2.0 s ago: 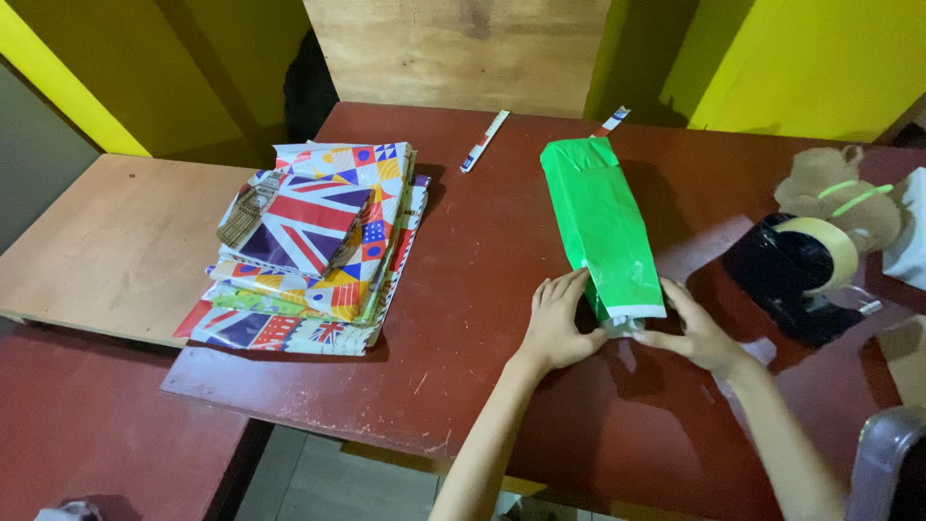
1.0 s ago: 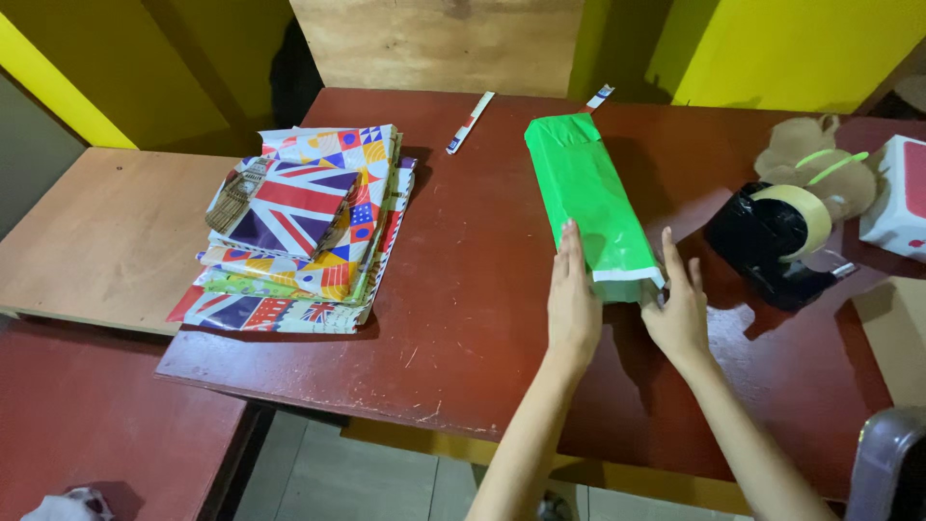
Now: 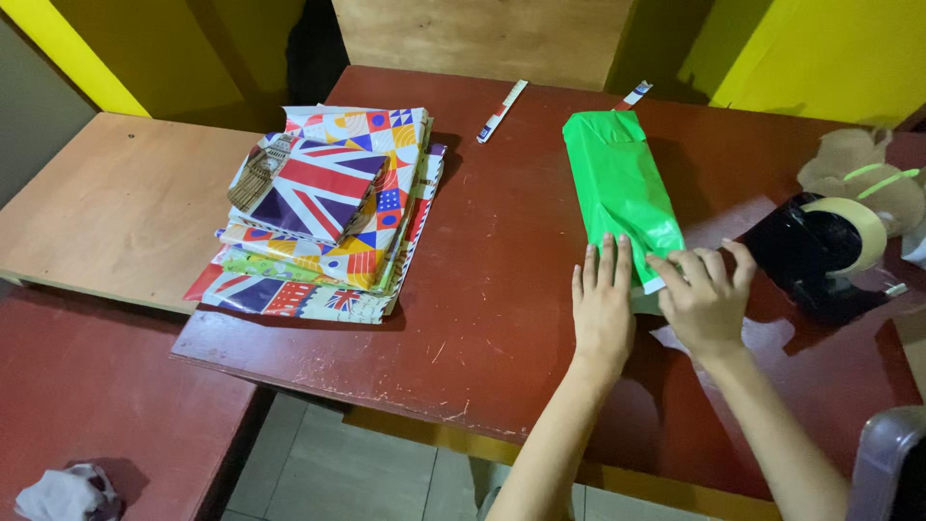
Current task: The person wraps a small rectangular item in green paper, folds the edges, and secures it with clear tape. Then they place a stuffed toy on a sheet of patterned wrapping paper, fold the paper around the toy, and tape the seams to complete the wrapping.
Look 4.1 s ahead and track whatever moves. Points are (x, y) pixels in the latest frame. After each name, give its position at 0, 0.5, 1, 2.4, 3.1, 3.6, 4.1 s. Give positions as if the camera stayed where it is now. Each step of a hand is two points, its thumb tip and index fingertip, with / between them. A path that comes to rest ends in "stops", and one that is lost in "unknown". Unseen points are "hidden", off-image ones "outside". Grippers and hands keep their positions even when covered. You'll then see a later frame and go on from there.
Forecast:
left hand: (619, 294)/(620, 237) (620, 292)/(617, 236) (662, 276)/(617, 235) (629, 261)/(650, 204) (615, 223)/(646, 180) (618, 220)/(644, 178) (610, 233)/(640, 183)
right hand: (666, 272)/(652, 259) (656, 286)/(647, 272) (665, 250)/(684, 225) (711, 251)/(725, 255) (716, 260)/(717, 267) (716, 253)/(710, 272) (715, 262)/(715, 270)

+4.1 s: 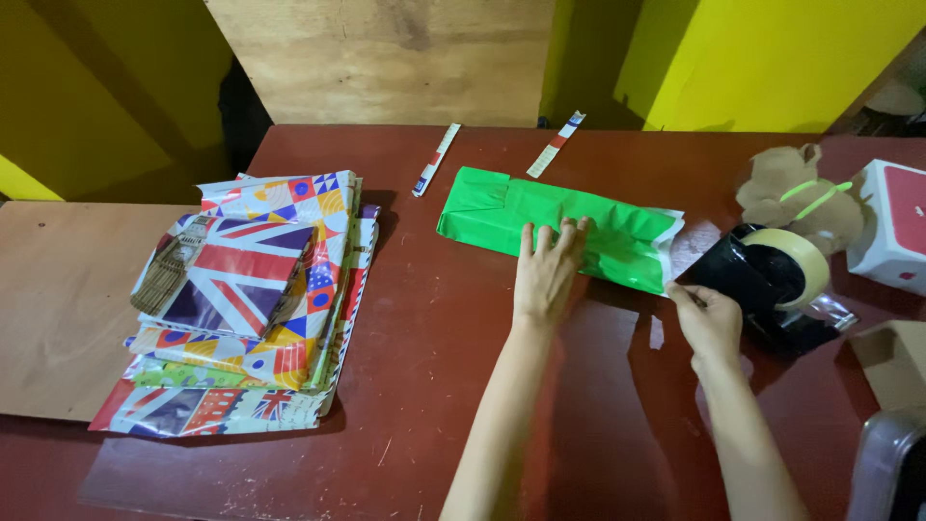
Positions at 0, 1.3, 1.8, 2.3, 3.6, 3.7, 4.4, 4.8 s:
green paper-wrapped package: (557, 227) (553, 222) (554, 230) (551, 242) (544, 238) (542, 239) (541, 231) (535, 231)
left hand: (558, 270)/(581, 217) (592, 263)/(595, 257) (568, 276)/(578, 264) (575, 241)/(566, 222) (533, 295)/(552, 276) (535, 295)/(555, 278) (554, 278)/(571, 262) (565, 278)/(578, 264)
right hand: (670, 285)/(672, 292) (635, 277)/(637, 250) (629, 285)/(627, 270) (622, 270)/(623, 261) (600, 275)/(612, 271) (598, 275)/(608, 271) (601, 292)/(611, 276) (612, 300)/(608, 277)

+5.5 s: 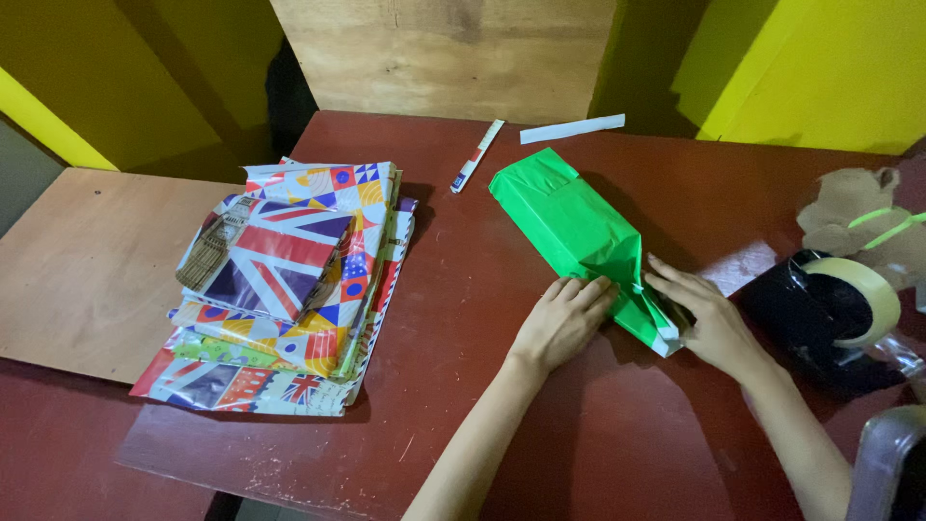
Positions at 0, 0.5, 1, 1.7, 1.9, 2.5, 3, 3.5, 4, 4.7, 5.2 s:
green paper-wrapped package: (579, 239) (576, 238) (580, 258) (576, 236) stops
left hand: (593, 317)/(610, 288) (563, 306)/(589, 280) (575, 339)/(592, 312) (579, 304)/(567, 284) (579, 303)/(567, 277) (606, 286)/(589, 247) (603, 263)/(583, 256) (590, 252)/(532, 207) (579, 249)/(556, 209) (577, 252)/(596, 242) (585, 247)/(601, 237)
right hand: (664, 329)/(648, 276) (633, 327)/(634, 282) (630, 318)/(610, 311) (615, 310)/(619, 278) (619, 301)/(620, 269) (621, 298)/(620, 276) (648, 264)/(666, 245) (617, 256)/(625, 257) (611, 259)/(649, 223) (622, 307)/(632, 295) (626, 315)/(637, 300)

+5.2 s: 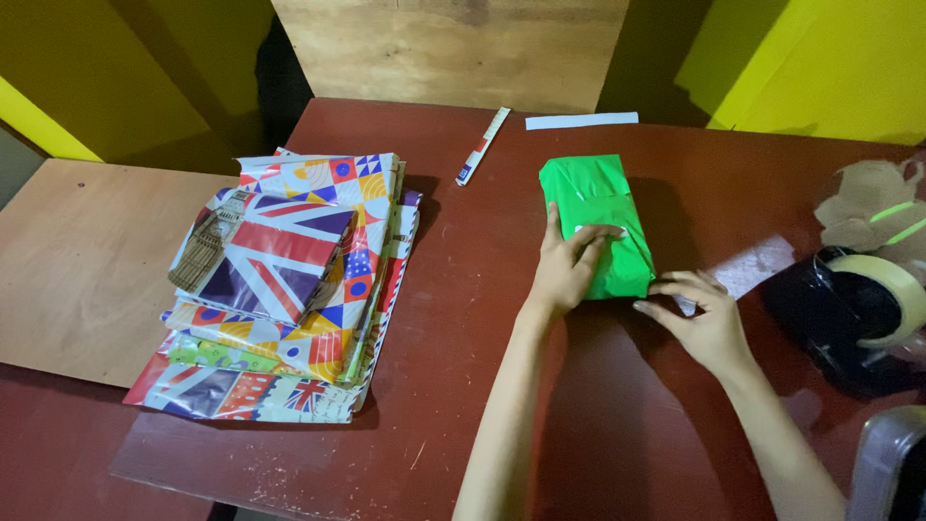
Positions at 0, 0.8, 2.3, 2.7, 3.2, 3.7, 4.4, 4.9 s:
green paper-wrapped package: (598, 226) (598, 227) (700, 265) (687, 257) stops
left hand: (602, 239)/(619, 228) (599, 241)/(521, 200) (706, 281)/(721, 225) (856, 323)/(911, 286) (878, 338)/(925, 275) (846, 334)/outside (872, 346)/outside (866, 359)/outside
right hand: (641, 308)/(654, 293) (630, 246)/(641, 227) outside (915, 334)/(912, 338) outside/(925, 319) outside outside outside

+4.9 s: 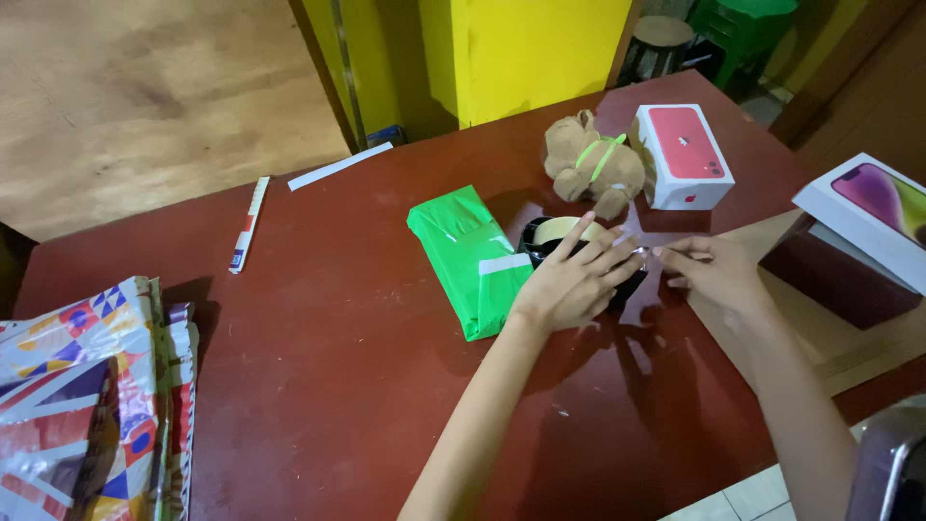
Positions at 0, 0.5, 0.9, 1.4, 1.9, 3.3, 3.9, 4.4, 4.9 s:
piece of clear tape: hidden hidden (646, 268) (648, 230) (508, 229) (513, 229) (478, 253) (473, 272) (475, 274)
left hand: (611, 291)/(645, 252) (614, 294)/(644, 255) (614, 295)/(642, 259) (600, 275)/(612, 249) (461, 204)/(452, 182) (470, 289)/(452, 264) (462, 300)/(451, 272) (454, 298)/(446, 269) (456, 283)/(448, 273)
right hand: (661, 253)/(660, 256) (652, 257)/(649, 258) (653, 273)/(648, 274) (694, 230)/(671, 226) (513, 301)/(529, 208) (506, 286)/(526, 198) (504, 251)/(498, 237) (487, 266)/(473, 261) (484, 275)/(466, 268)

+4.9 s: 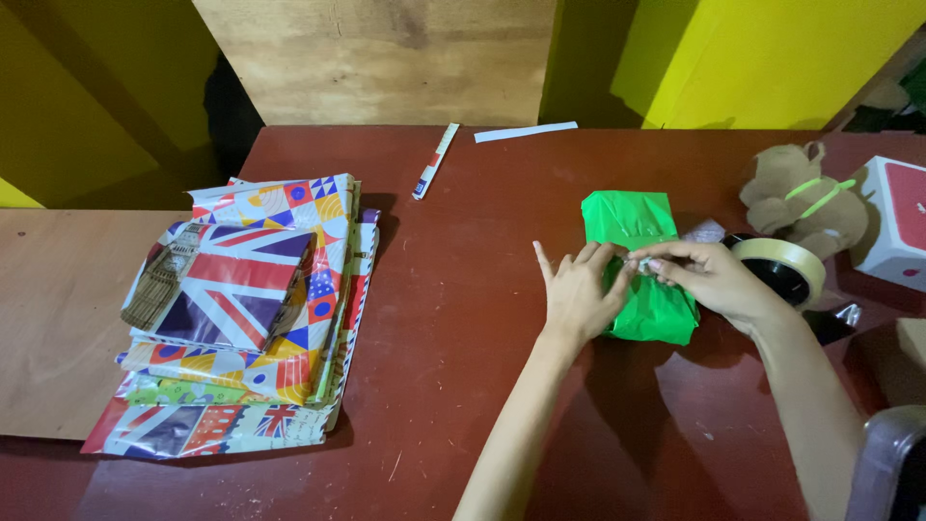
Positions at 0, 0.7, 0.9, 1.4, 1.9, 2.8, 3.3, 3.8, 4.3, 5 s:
green paper-wrapped package: (638, 265) (638, 265) (637, 264) (636, 264) (637, 264) (636, 265) (632, 260) (636, 262) (634, 246) (592, 247)
left hand: (634, 266)/(620, 255) (639, 279)/(629, 254) (637, 270)/(622, 255) (632, 257)/(621, 257) (631, 256)/(617, 259) (631, 264)/(584, 251) (631, 263)/(591, 249) (641, 283)/(588, 243) (629, 275)/(595, 228) (502, 236)/(514, 230)
right hand: (653, 270)/(633, 258) (665, 264)/(643, 245) (661, 266)/(646, 236) (664, 256)/(677, 234) (668, 261)/(698, 225) (677, 263)/(683, 247) (659, 294)/(648, 263) (657, 284)/(681, 241) (657, 276)/(671, 254) (623, 292)/(652, 230)

